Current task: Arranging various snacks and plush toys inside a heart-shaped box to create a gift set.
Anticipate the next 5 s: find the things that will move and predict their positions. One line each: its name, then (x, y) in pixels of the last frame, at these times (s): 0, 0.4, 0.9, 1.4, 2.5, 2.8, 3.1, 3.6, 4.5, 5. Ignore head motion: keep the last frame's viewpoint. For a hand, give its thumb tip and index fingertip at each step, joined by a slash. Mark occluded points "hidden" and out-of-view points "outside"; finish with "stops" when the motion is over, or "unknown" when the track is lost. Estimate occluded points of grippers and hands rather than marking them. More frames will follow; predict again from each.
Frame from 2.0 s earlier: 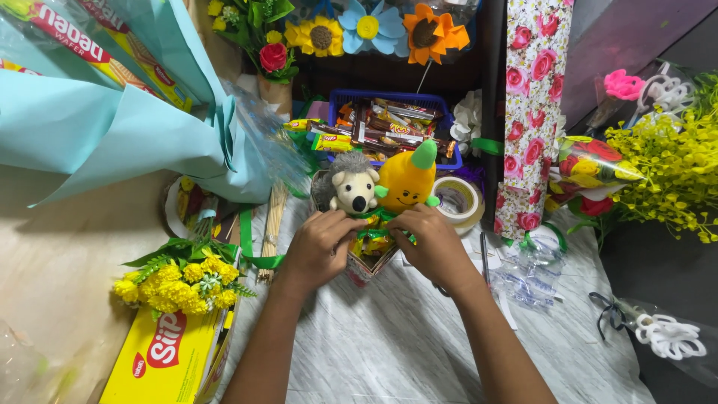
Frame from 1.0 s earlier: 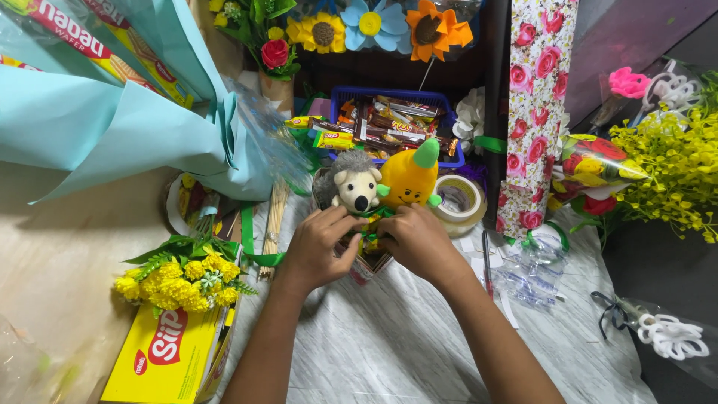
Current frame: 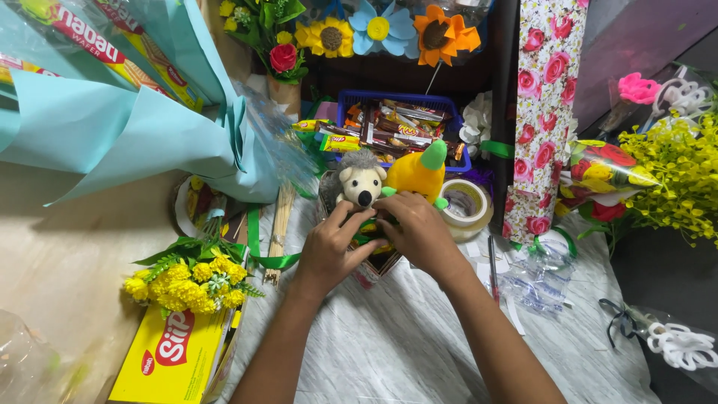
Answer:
yellow and green Siip snack packet: (370, 229) (386, 229) (381, 230) (381, 229) (367, 228) (369, 229) (378, 229) stops
left hand: (378, 238)/(376, 213) (377, 227)/(378, 222) (369, 223)/(375, 220) (367, 222)/(375, 217) (359, 216)/(362, 217) (363, 217)/(368, 217) (363, 218)/(369, 218) (361, 216)/(365, 213) (359, 231)/(369, 237) (355, 232)/(369, 237)
right hand: (382, 222)/(374, 213) (406, 225)/(398, 207) (391, 241)/(387, 229) (402, 243)/(399, 234) (377, 224)/(378, 219) (380, 226)/(376, 218) (398, 231)/(395, 219) (396, 242)/(393, 233) (398, 241)/(395, 238) (400, 238)/(400, 244)

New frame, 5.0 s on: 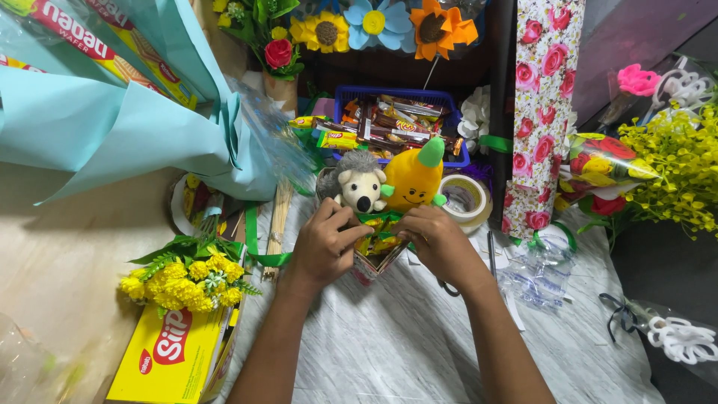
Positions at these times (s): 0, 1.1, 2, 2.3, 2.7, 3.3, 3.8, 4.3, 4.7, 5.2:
yellow and green Siip snack packet: hidden hidden (432, 253) (436, 264) (433, 258) (465, 224) (473, 221) (465, 224) (452, 214) (384, 253)
left hand: (353, 229)/(367, 234) (359, 228)/(369, 230) (371, 233)/(371, 238) (372, 234)/(373, 234) (371, 232)/(374, 232) stops
right hand: (398, 234)/(399, 240) (390, 229)/(394, 239) (423, 261)/(434, 231) (438, 258)/(440, 231) (423, 270)/(435, 235) (452, 232)/(483, 204) (473, 223)/(511, 201) (466, 228)/(492, 196) (454, 224)/(462, 203) (383, 258)/(390, 239)

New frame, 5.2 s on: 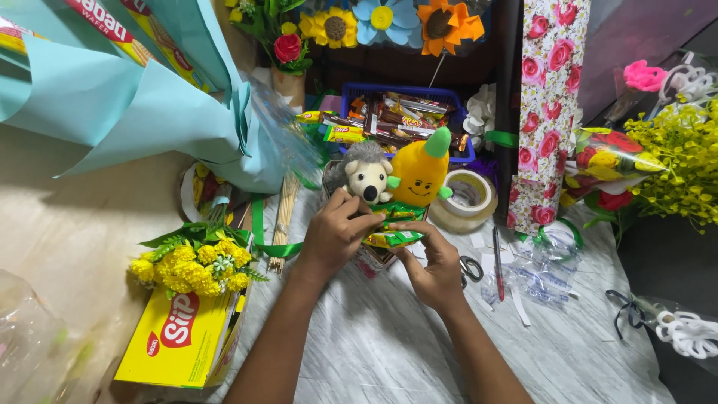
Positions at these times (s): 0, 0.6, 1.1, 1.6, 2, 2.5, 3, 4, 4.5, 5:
left hand: (377, 218)/(380, 221) (371, 216)/(376, 222) (365, 218)/(377, 220) (374, 218)/(379, 221) (376, 220)/(378, 221) (376, 216)/(379, 215) (382, 231)/(384, 218) (385, 225)/(382, 220) (363, 225)/(362, 221) (355, 218)/(368, 223)
right hand: (389, 246)/(397, 227) (388, 244)/(389, 218) (383, 243)/(386, 222) (394, 234)/(390, 233) (389, 234)/(385, 235) (393, 235)/(387, 238) (401, 224)/(399, 214) (390, 236)/(394, 224) stops

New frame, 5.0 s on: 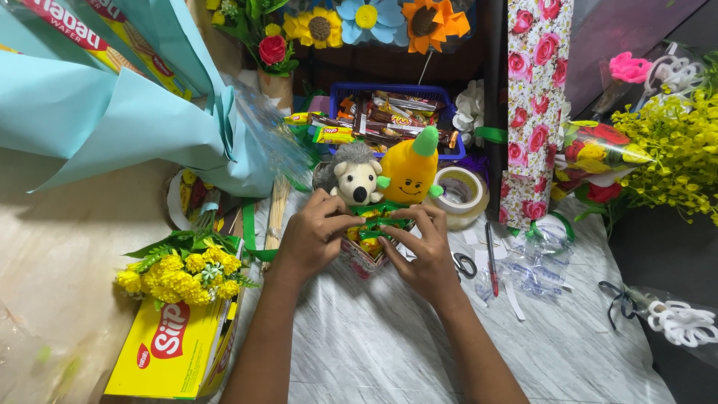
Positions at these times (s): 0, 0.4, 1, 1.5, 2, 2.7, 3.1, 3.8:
left hand: (345, 220)/(359, 224) (345, 218)/(355, 226) (364, 232)/(367, 229) (365, 232)/(368, 230) (348, 229)/(349, 227) (341, 219)/(351, 225) (349, 222)/(350, 222) (353, 222)/(352, 222)
right hand: (382, 237)/(382, 229) (392, 230)/(390, 219) (407, 225)/(400, 219) (384, 235)/(388, 223) stops

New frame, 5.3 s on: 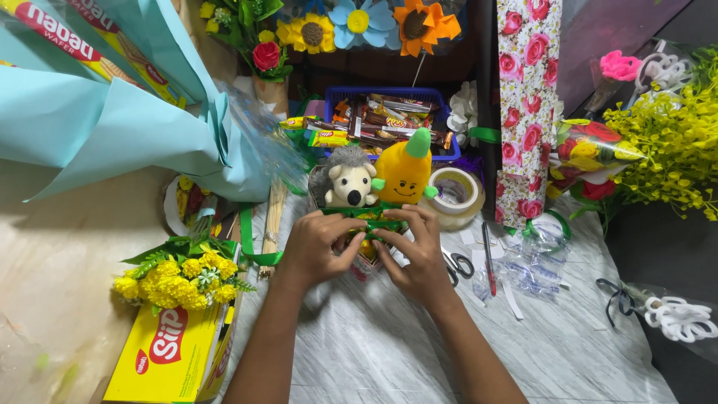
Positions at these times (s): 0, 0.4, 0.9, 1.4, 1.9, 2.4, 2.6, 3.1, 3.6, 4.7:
left hand: (362, 236)/(366, 228) (347, 229)/(346, 231) (348, 225)/(344, 228) (346, 219)/(344, 219) (348, 225)/(344, 222) (356, 234)/(358, 231) (358, 235)/(358, 231) (352, 226)/(348, 226) (353, 237)/(355, 232) (345, 230)/(348, 218)
right hand: (375, 239)/(375, 232) (383, 237)/(376, 232) (383, 238)/(377, 231) (383, 237)/(378, 231) (384, 237)/(378, 232) (388, 234)/(380, 216) (397, 230)/(387, 222) (396, 231)/(391, 231) (414, 233)/(406, 228) (395, 236)/(389, 229)

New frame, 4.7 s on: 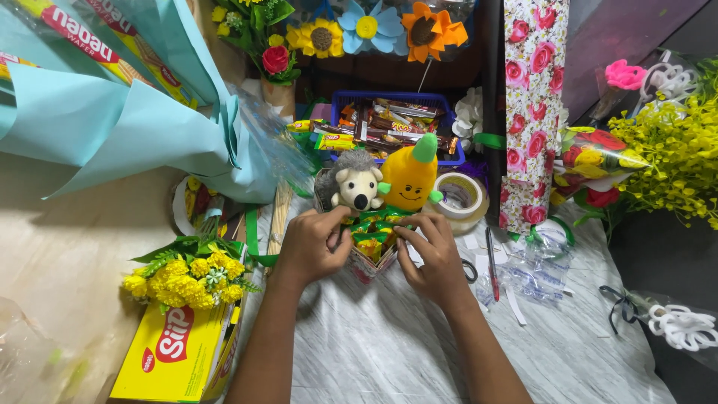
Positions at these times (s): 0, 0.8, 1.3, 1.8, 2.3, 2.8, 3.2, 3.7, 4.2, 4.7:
left hand: (350, 232)/(354, 220) (352, 226)/(350, 225) (355, 221)/(346, 230) (351, 224)/(347, 226) (361, 234)/(363, 228) (361, 237)/(364, 231) (369, 240)/(366, 225) (371, 240)/(366, 222) (373, 242)/(374, 236) (372, 240)/(373, 235)
right hand: (399, 238)/(394, 231) (383, 248)/(377, 232) (374, 255)/(370, 244) (374, 252)/(371, 245) (375, 251)/(370, 245) (387, 245)/(384, 227) (384, 246)/(384, 227) (383, 249)/(378, 238) (388, 248)/(383, 221) (392, 248)/(386, 226)

